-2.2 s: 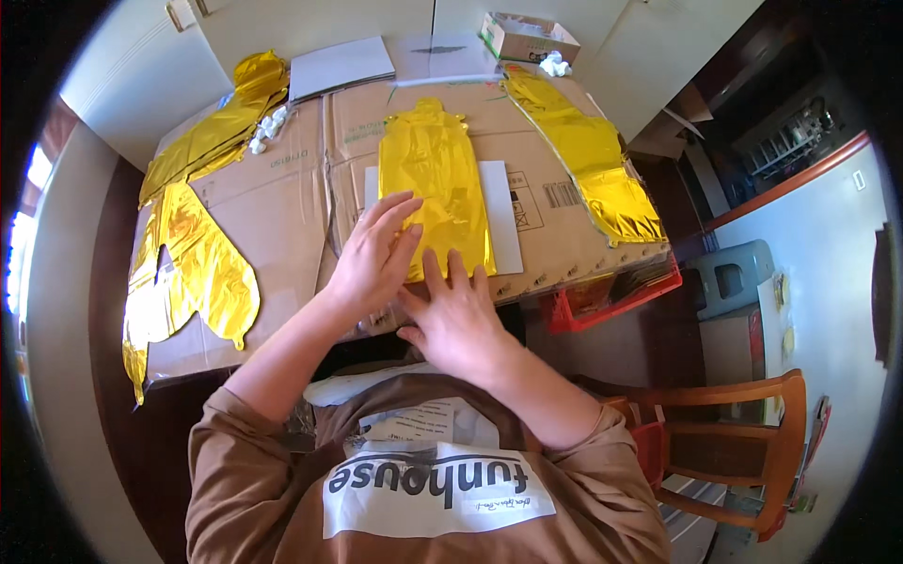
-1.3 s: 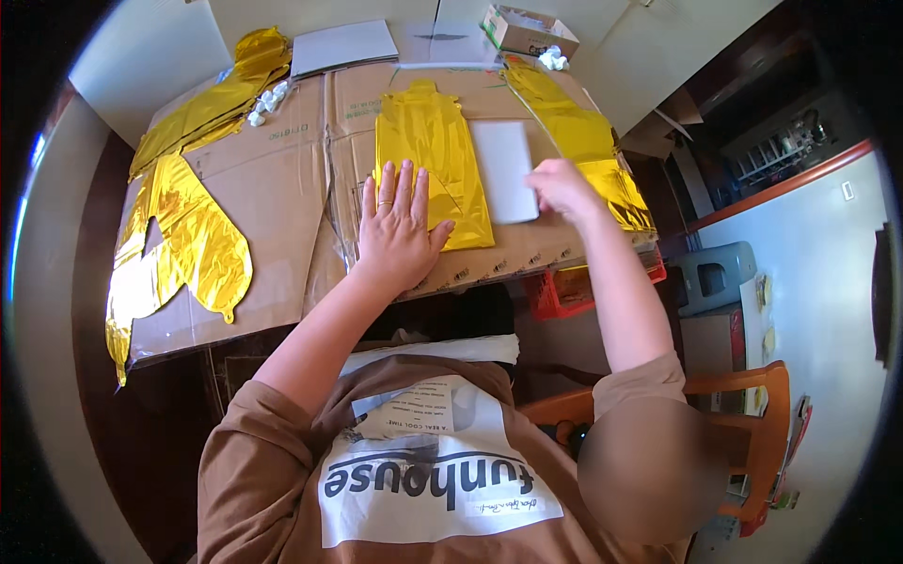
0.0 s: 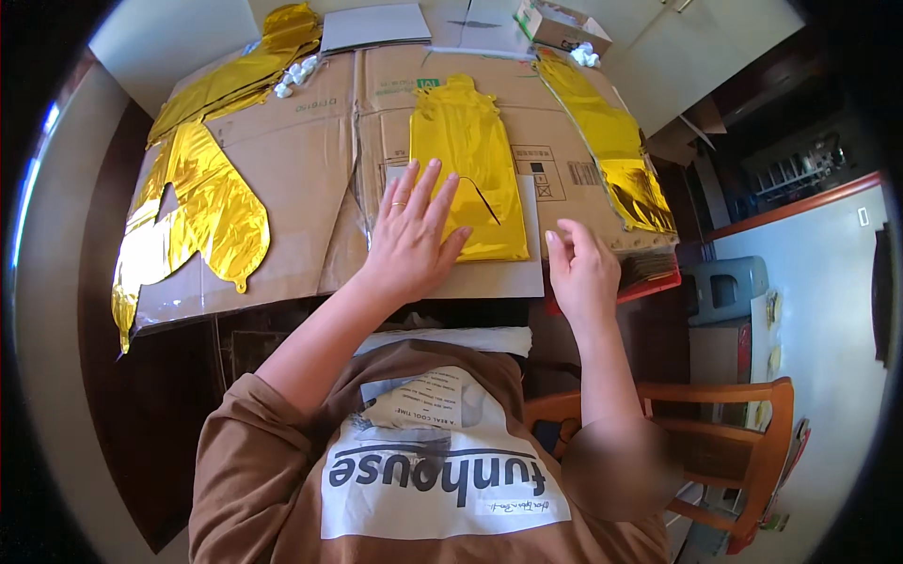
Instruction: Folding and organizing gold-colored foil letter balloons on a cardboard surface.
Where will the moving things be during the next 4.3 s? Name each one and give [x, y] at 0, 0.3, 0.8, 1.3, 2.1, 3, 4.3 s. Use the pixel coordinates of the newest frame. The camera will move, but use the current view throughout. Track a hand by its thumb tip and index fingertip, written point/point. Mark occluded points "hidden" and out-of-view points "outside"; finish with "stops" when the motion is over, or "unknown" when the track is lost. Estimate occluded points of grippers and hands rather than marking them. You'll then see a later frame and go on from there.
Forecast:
gold foil letter balloon: [466, 169] [461, 168] [459, 180] [455, 181] [454, 181] [455, 180] [426, 286]
white cardboard backing card: [466, 240] [466, 240] [466, 240] [466, 240] [466, 240] [466, 240] [444, 349]
left hand: [456, 230]/[448, 177] [415, 241]/[414, 206] [415, 224]/[423, 201] [405, 228]/[407, 193] [406, 231]/[403, 169] [401, 240]/[407, 189] [387, 313]/[395, 302]
right hand: [548, 240]/[561, 223] [501, 257]/[501, 227] [493, 252]/[491, 220] [494, 247]/[498, 216] [416, 316]/[406, 259] [419, 318]/[399, 266] [497, 370]/[502, 333]

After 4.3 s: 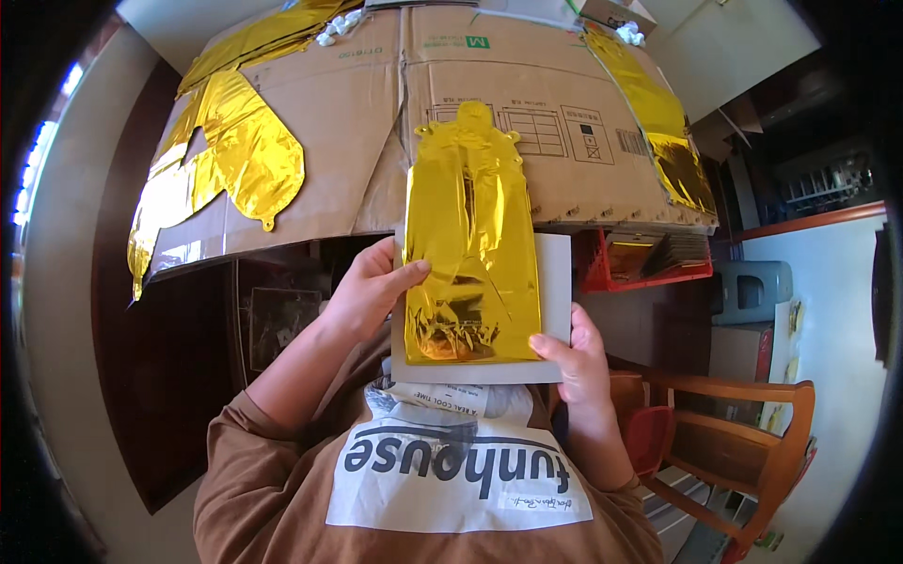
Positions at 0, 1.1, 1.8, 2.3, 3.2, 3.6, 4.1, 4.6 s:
gold foil letter balloon: [470, 237] [481, 285] [471, 348] [477, 270] [494, 162] [491, 162] stops
white cardboard backing card: [483, 306] [486, 335] [479, 361] [483, 289] [499, 175] [500, 178] [496, 175] [496, 171]
left hand: [427, 261]/[434, 252] [421, 273]/[421, 223] [409, 304]/[407, 291] [413, 214]/[415, 198] [492, 173]/[470, 112] [491, 174]/[469, 114] [491, 167]/[465, 106] [494, 166]/[461, 107]
right hand: [538, 332]/[543, 295] [544, 307]/[542, 261] [556, 319]/[558, 306] [544, 216]/[548, 216] [539, 129]/[562, 113] [503, 168]/[528, 120] [504, 171]/[534, 121] [516, 160]/[543, 117]

